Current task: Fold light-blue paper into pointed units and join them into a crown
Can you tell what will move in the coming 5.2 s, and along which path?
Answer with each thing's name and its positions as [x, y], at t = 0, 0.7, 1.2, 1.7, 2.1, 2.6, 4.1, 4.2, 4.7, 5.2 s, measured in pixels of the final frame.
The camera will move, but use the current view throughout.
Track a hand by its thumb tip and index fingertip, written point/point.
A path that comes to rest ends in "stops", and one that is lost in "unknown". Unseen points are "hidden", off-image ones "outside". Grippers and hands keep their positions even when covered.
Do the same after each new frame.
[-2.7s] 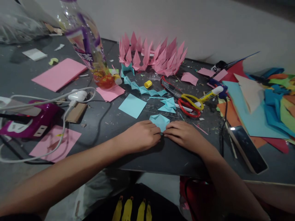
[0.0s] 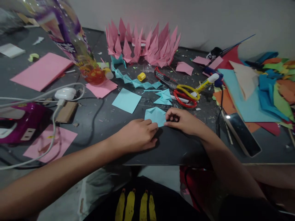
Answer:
light-blue folded paper unit: [155, 116] [155, 116] [156, 117] [154, 116] [151, 122] [154, 128] [157, 131] [157, 131] [156, 133] [159, 133]
left hand: [155, 140]/[154, 133] [155, 135]/[155, 131] [150, 131]/[152, 131] [151, 129]/[150, 129] [151, 118]/[155, 118] [155, 134]/[154, 132] [151, 122]/[151, 123] [151, 122]/[151, 122] [151, 124]/[152, 124] [154, 126]/[151, 125]
right hand: [163, 124]/[166, 122] [165, 124]/[162, 123] [163, 123]/[163, 124] [162, 131]/[157, 130] [160, 131]/[155, 131] [161, 126]/[156, 128] [160, 123]/[156, 116] [161, 124]/[156, 114] [161, 127]/[156, 125] [166, 126]/[170, 135]

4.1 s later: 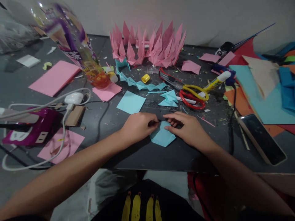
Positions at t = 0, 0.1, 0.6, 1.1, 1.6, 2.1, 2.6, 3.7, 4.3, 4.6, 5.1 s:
right hand: [166, 126]/[161, 118] [166, 127]/[162, 117] [167, 130]/[161, 128] [172, 129]/[176, 139] [167, 132]/[162, 128] [166, 124]/[163, 123] [167, 125]/[163, 126] [169, 128]/[163, 129] [169, 129]/[163, 129] [168, 129]/[161, 127] [173, 126]/[172, 133]

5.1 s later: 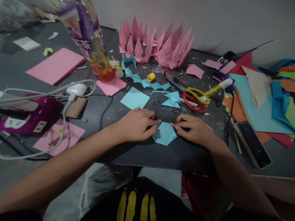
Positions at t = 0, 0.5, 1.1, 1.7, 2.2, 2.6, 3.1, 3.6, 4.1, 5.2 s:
light-blue folded paper unit: [165, 133] [164, 134] [163, 129] [164, 128] [162, 129] [163, 130] [164, 128] [165, 129] [161, 126] [162, 126]
light-blue square paper sheet: [135, 99] [135, 99] [140, 103] [140, 101] [140, 101] [140, 101] [141, 104] stops
left hand: [156, 127]/[161, 122] [157, 129]/[153, 127] [159, 122]/[159, 122] [159, 123]/[159, 123] [157, 124]/[161, 120] [158, 125]/[160, 122] [158, 137]/[158, 137] [160, 134]/[161, 133] [158, 143]/[156, 141] [156, 155]/[160, 140]
right hand: [175, 126]/[173, 133] [167, 126]/[166, 123] [169, 122]/[166, 119] [168, 121]/[164, 121] [167, 128]/[162, 124] [170, 134]/[163, 126] [171, 134]/[164, 131] [169, 141]/[164, 137] [169, 135]/[167, 136] [167, 149]/[162, 139]

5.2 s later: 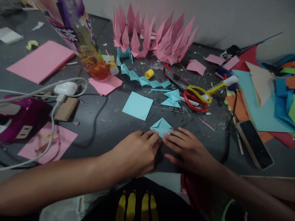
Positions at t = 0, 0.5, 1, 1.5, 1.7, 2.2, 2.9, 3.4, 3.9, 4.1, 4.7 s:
light-blue folded paper unit: [161, 128] [162, 127] [161, 127] [162, 128] [162, 128] [163, 130] [162, 132] [161, 134] [160, 126] [160, 125] [162, 127]
left hand: [154, 159]/[159, 143] [154, 154]/[156, 144] [152, 151]/[155, 144] [152, 151]/[153, 147] [154, 148]/[154, 144] [157, 129]/[157, 130] [154, 129]/[153, 127] [154, 131]/[158, 122] [153, 127]/[159, 124] [150, 126]/[159, 124] [150, 130]/[157, 128]
right hand: [166, 152]/[161, 141] [165, 157]/[160, 144] [168, 154]/[161, 145] [165, 156]/[161, 143] [165, 156]/[161, 143] [168, 133]/[168, 130] [166, 129]/[164, 124] [165, 127]/[161, 116] [167, 123]/[164, 123] [167, 122]/[164, 122] [173, 126]/[162, 124]

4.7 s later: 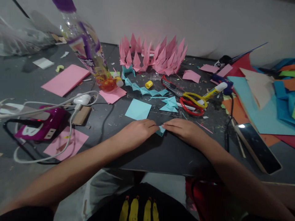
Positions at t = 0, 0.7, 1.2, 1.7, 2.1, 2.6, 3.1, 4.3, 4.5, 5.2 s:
left hand: [150, 132]/[157, 131] [155, 137]/[160, 130] [165, 128]/[166, 126] [165, 129]/[165, 130] [161, 134]/[163, 135] [160, 134]/[167, 132] [157, 126]/[161, 123] [158, 127]/[160, 129] [158, 130]/[160, 129] [157, 134]/[159, 133]
right hand: [171, 129]/[161, 128] [166, 141]/[160, 133] [166, 129]/[162, 128] [168, 128]/[163, 127] [164, 132]/[159, 130] [168, 128]/[160, 124] [165, 126]/[160, 121] [163, 128]/[161, 129] [165, 128]/[163, 130] [170, 132]/[162, 132]

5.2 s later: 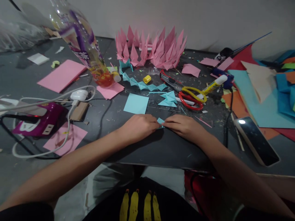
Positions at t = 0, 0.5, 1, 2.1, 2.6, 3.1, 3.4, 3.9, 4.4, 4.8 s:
light-blue folded paper unit: [161, 122] [161, 122] [161, 123] [163, 124] [163, 124] [163, 121] [157, 113] [157, 113] [177, 96] [168, 108]
light-blue square paper sheet: [136, 104] [136, 104] [136, 104] [136, 104] [136, 104] [136, 104] [136, 104] [136, 104] [138, 105] [144, 98]
left hand: [155, 129]/[158, 128] [154, 127]/[156, 129] [154, 133]/[155, 131] [156, 128]/[158, 126] [156, 128]/[159, 125] [157, 127]/[158, 125] [153, 119]/[153, 115] [155, 116]/[158, 120] [139, 112]/[139, 98] [141, 105]/[144, 96]

